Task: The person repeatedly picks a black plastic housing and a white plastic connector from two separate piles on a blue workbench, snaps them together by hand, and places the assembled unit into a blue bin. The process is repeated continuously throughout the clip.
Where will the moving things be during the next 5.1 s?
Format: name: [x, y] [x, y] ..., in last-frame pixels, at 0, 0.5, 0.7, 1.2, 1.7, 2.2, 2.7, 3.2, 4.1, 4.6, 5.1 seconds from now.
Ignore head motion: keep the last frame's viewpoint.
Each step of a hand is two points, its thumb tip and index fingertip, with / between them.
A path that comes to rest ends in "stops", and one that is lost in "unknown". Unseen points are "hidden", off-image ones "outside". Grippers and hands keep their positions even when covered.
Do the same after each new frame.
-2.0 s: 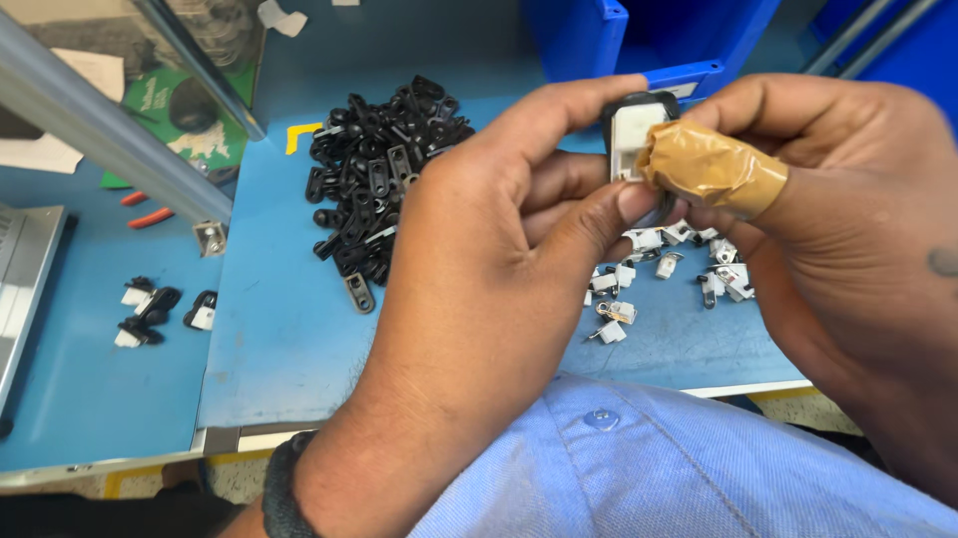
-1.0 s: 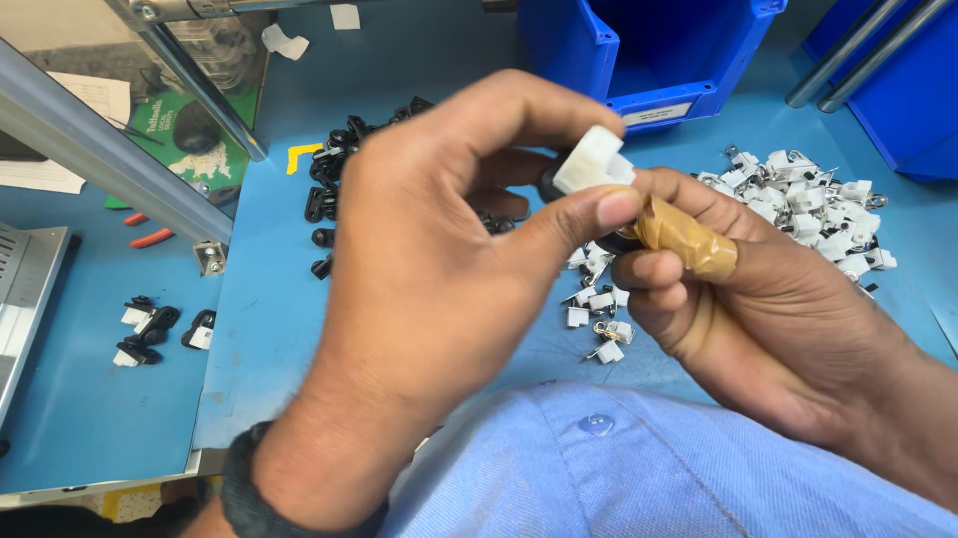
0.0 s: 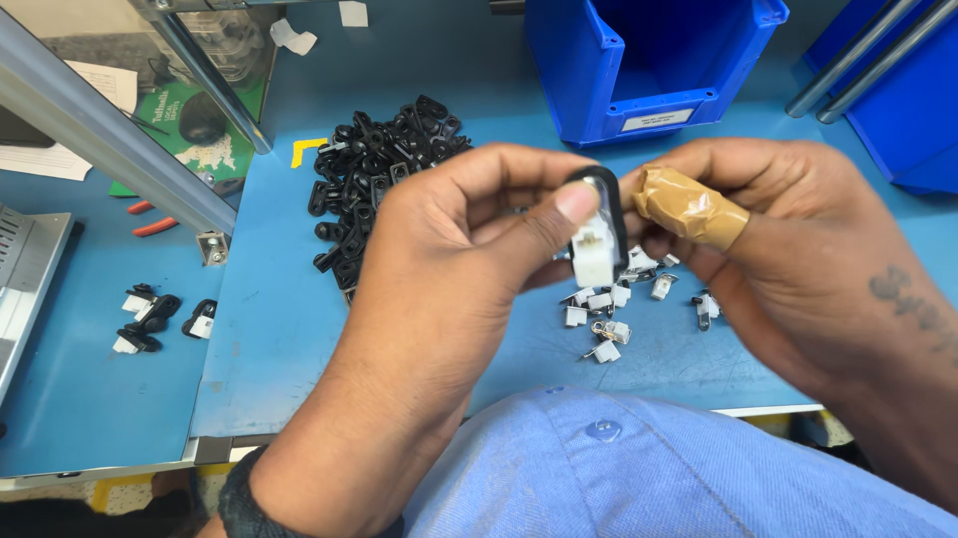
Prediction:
black plastic housing: [605, 209] [489, 180] [494, 220] [208, 294] [187, 283] stops
white plastic connector: [593, 251] [479, 193] [497, 213] [205, 286] [177, 283] stops
black plastic housing: hidden hidden hidden [443, 324] [443, 327] [522, 298] [531, 281] [497, 168] [550, 148] [488, 143] [575, 180]
white plastic connector: [575, 315] [575, 315] [575, 315] [575, 315] [576, 319] [557, 250] [551, 238] [537, 116] [541, 125] [528, 129] [598, 158]
left hand: [587, 193]/[600, 182] [445, 168]/[463, 137] [448, 226]/[466, 216] [224, 304]/[201, 291] [459, 349]/[443, 332] [534, 296]/[515, 253] [548, 260]/[538, 221] [509, 205]/[461, 96] [521, 164]/[534, 91] [527, 159]/[461, 150] [733, 167]/[677, 147]
right hand: [662, 205]/[630, 207] [513, 237]/[509, 175] [508, 242]/[497, 191] [573, 327]/[571, 298] [588, 330]/[571, 306] [576, 272]/[554, 251] [576, 264]/[562, 226] [541, 153]/[526, 123] [611, 130]/[572, 155] [592, 135]/[546, 131] [736, 209]/[635, 163]

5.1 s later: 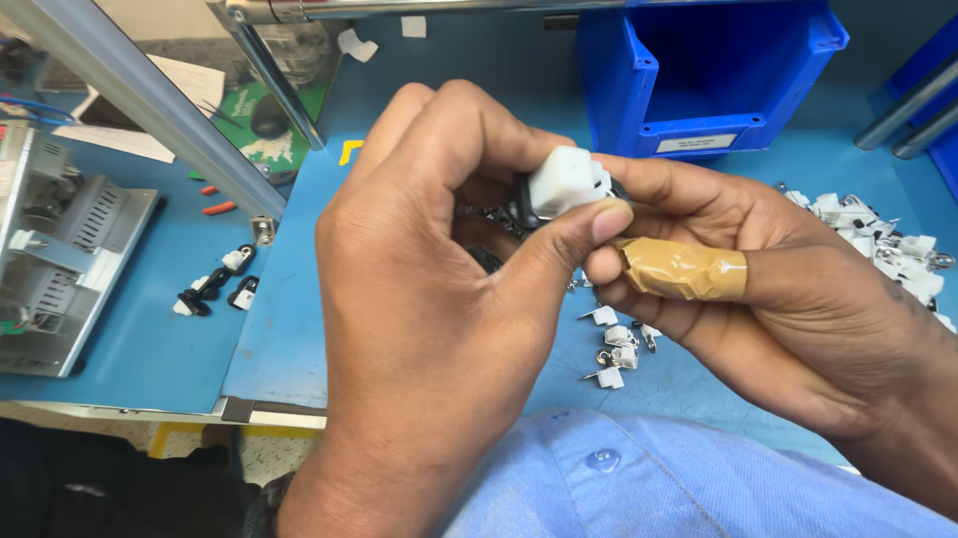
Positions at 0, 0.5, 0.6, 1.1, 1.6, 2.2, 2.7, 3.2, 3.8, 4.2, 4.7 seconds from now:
black plastic housing: [533, 202] [754, 184] [729, 191] [548, 153] [443, 325] [281, 255] stops
white plastic connector: [569, 182] [747, 270] [736, 267] [549, 204] [453, 319] [292, 250] stops
black plastic housing: [507, 305] [507, 305] [507, 305] [507, 305] [507, 305] [507, 305] [526, 320] [525, 307] [573, 158] [619, 155] [600, 191]
white plastic connector: [617, 335] [617, 335] [617, 335] [617, 335] [618, 337] [620, 340] [605, 301] [551, 288] [599, 146] [646, 157] [599, 168]
left hand: [622, 205]/[562, 184] [850, 199]/[829, 187] [825, 194]/[825, 186] [551, 132]/[564, 117] [407, 312]/[420, 310] [418, 303]/[411, 276] [543, 326]/[540, 300] [535, 299]/[528, 274] [560, 186]/[555, 129] [608, 202]/[618, 104] [576, 210]/[587, 159]
right hand: [658, 242]/[591, 190] [847, 203]/[797, 201] [816, 194]/[786, 205] [636, 170]/[602, 169] [446, 336]/[440, 301] [608, 351]/[618, 330] [608, 321]/[606, 298] [568, 306]/[552, 276] [608, 152]/[599, 136] [657, 191]/[654, 170] [637, 185]/[605, 193]

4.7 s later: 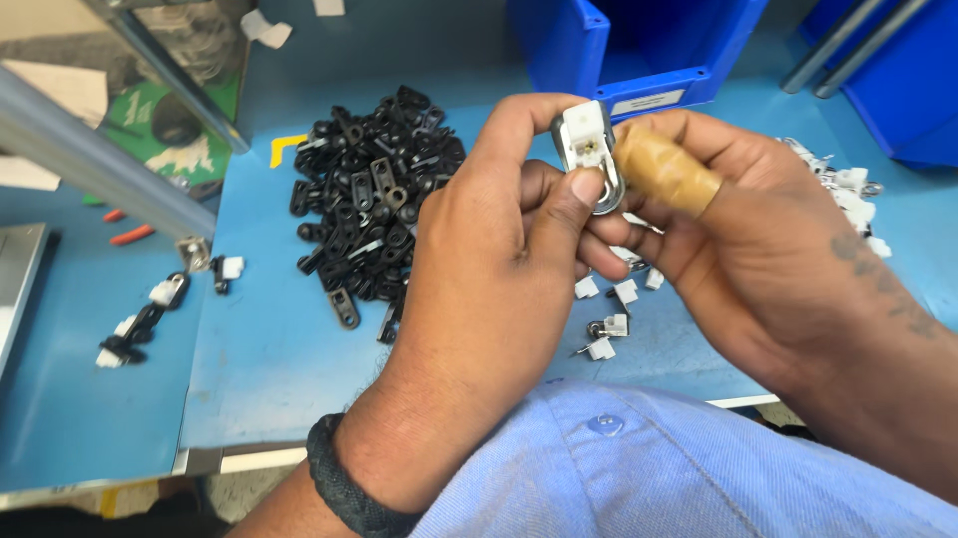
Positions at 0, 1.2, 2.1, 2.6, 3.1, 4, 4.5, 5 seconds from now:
black plastic housing: [596, 161] [612, 174] [432, 150] [289, 294] [197, 298] stops
white plastic connector: [585, 138] [596, 243] [473, 163] [298, 292] hidden hidden hidden hidden
black plastic housing: hidden hidden hidden [390, 318] [383, 314] [513, 269] [560, 206] [604, 145]
white plastic connector: [615, 324] [615, 324] [615, 324] [615, 324] [616, 309] [541, 245] [601, 192] [645, 147]
left hand: [589, 182]/[591, 127] [591, 193]/[568, 174] [432, 142]/[457, 134] [290, 302]/[290, 300] [390, 327]/[377, 302] [524, 275]/[506, 236] [565, 248]/[562, 183] [617, 192]/[610, 118]
right hand: [641, 150]/[603, 162] [646, 191]/[606, 163] [526, 186]/[514, 148] [606, 297]/[604, 270] [618, 324]/[608, 307] [559, 274]/[542, 236] [619, 205]/[591, 190] [665, 153]/[653, 124]

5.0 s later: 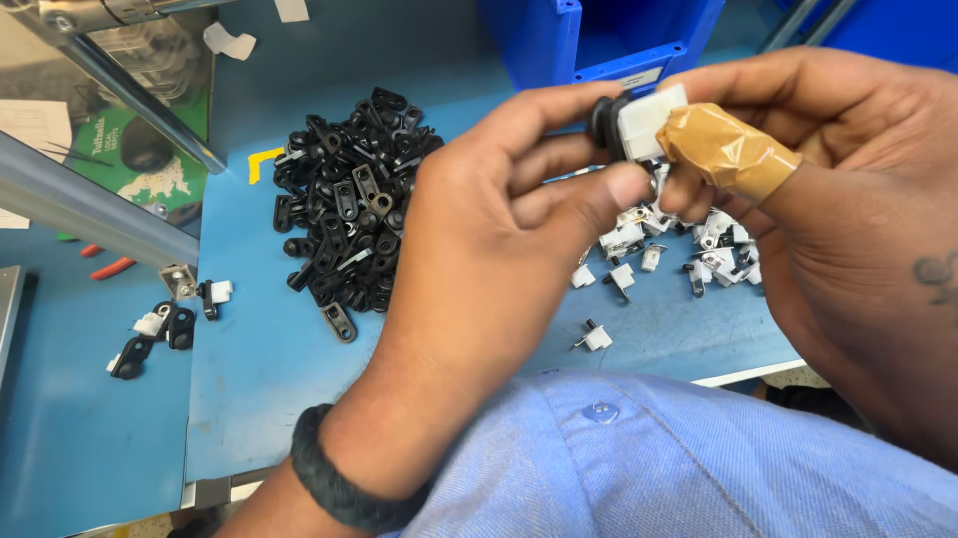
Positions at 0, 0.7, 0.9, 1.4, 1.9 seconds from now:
black plastic housing: [609, 124] [590, 135] [596, 148] [546, 156] [656, 135]
white plastic connector: [651, 123] [614, 118] [571, 115] [582, 127] [648, 228]
left hand: [632, 175]/[616, 96] [626, 167]/[622, 118] [617, 152]/[583, 136] [687, 132]/[631, 116] [733, 144]/[702, 133]
right hand: [681, 129]/[664, 98] [678, 139]/[624, 163] [662, 128]/[611, 152] [695, 164]/[599, 138] [692, 168]/[676, 158]

